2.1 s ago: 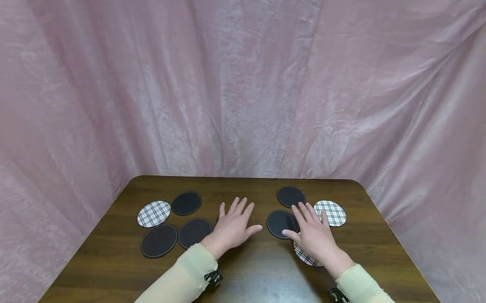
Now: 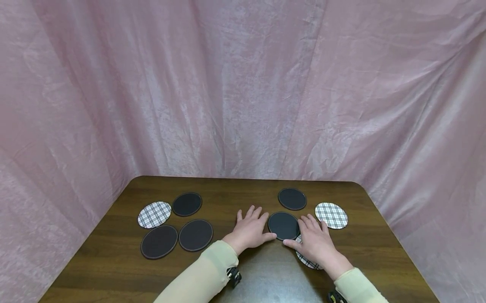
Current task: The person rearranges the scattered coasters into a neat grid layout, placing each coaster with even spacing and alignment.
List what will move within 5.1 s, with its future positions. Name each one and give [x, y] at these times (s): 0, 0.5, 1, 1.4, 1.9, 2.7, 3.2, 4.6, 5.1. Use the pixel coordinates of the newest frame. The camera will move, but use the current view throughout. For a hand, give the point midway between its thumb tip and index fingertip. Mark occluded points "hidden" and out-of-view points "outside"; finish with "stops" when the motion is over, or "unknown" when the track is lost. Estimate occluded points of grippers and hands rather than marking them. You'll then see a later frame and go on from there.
black round coaster: [283, 226] [283, 226] [283, 226] [283, 228] [281, 228] [279, 230] [274, 229] [261, 235] [261, 235]
left hand: [270, 224] [271, 226] [271, 227] [270, 228] [269, 230] [269, 231] [264, 228] [250, 237] [250, 237]
right hand: [289, 230] [290, 230] [289, 230] [289, 232] [288, 232] [285, 233] [280, 231] [266, 236] [266, 237]

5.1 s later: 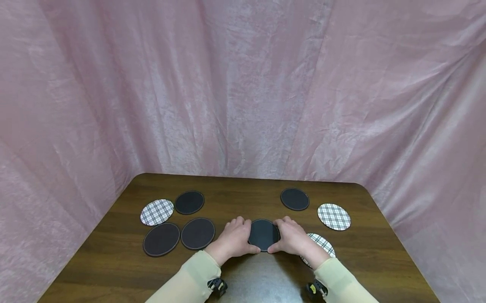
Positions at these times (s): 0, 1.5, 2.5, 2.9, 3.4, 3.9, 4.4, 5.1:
black round coaster: [295, 199] [295, 199] [295, 199] [295, 199] [295, 199] [295, 199] [294, 200] [280, 201]
left hand: [252, 236] [257, 212] [263, 198] stops
right hand: [268, 237] [284, 217] [292, 203] [293, 202] [298, 201] [299, 203] [298, 203] [285, 202]

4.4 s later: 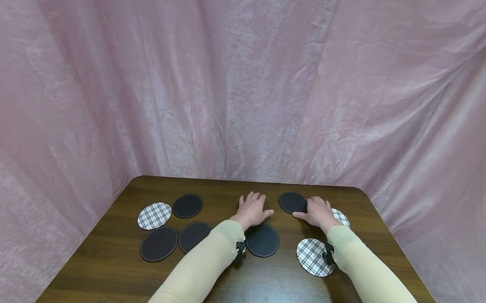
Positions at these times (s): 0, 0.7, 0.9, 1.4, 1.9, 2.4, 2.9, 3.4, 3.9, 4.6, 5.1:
black round coaster: [293, 204] [279, 204] [275, 205] [269, 206] [267, 207] [266, 205] [263, 210] stops
left hand: [267, 203] [265, 202] [263, 203] [260, 205] [257, 209] [256, 204] [253, 209] [252, 210] [251, 210] [255, 207] [266, 214]
right hand: [298, 207] [284, 205] [279, 207] [276, 210] [275, 210] [272, 208] [272, 212] [270, 213] [271, 213] [283, 215] [298, 226]

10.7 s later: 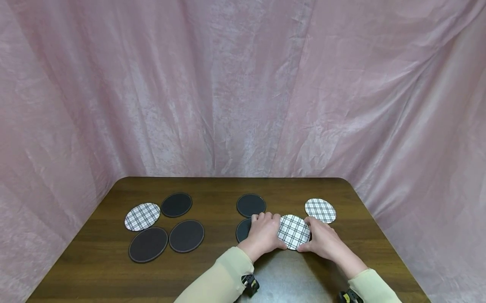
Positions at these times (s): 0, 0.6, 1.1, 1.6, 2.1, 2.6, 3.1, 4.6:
left hand: [280, 234] [277, 233] [272, 231] [264, 232] [264, 232] [265, 229] [277, 215] [297, 208]
right hand: [298, 235] [295, 233] [292, 232] [291, 232] [291, 234] [293, 231] [304, 220] [325, 213]

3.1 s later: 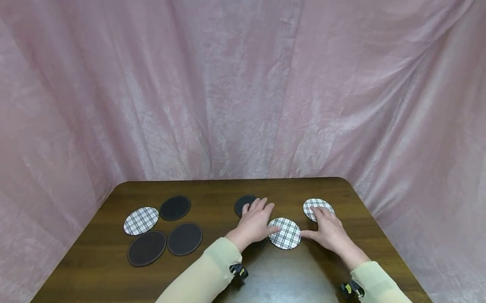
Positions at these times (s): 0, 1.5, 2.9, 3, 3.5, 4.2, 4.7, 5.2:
white plaid round coaster: [319, 210] [320, 210] [317, 212] [317, 212] [318, 209] [299, 203] [288, 201] [284, 201]
left hand: [274, 216] [296, 208] [303, 214] [303, 213] [304, 209] [287, 203] [277, 202] [272, 203]
right hand: [302, 219] [323, 212] [320, 215] [320, 215] [322, 210] [304, 204] [292, 202] [287, 201]

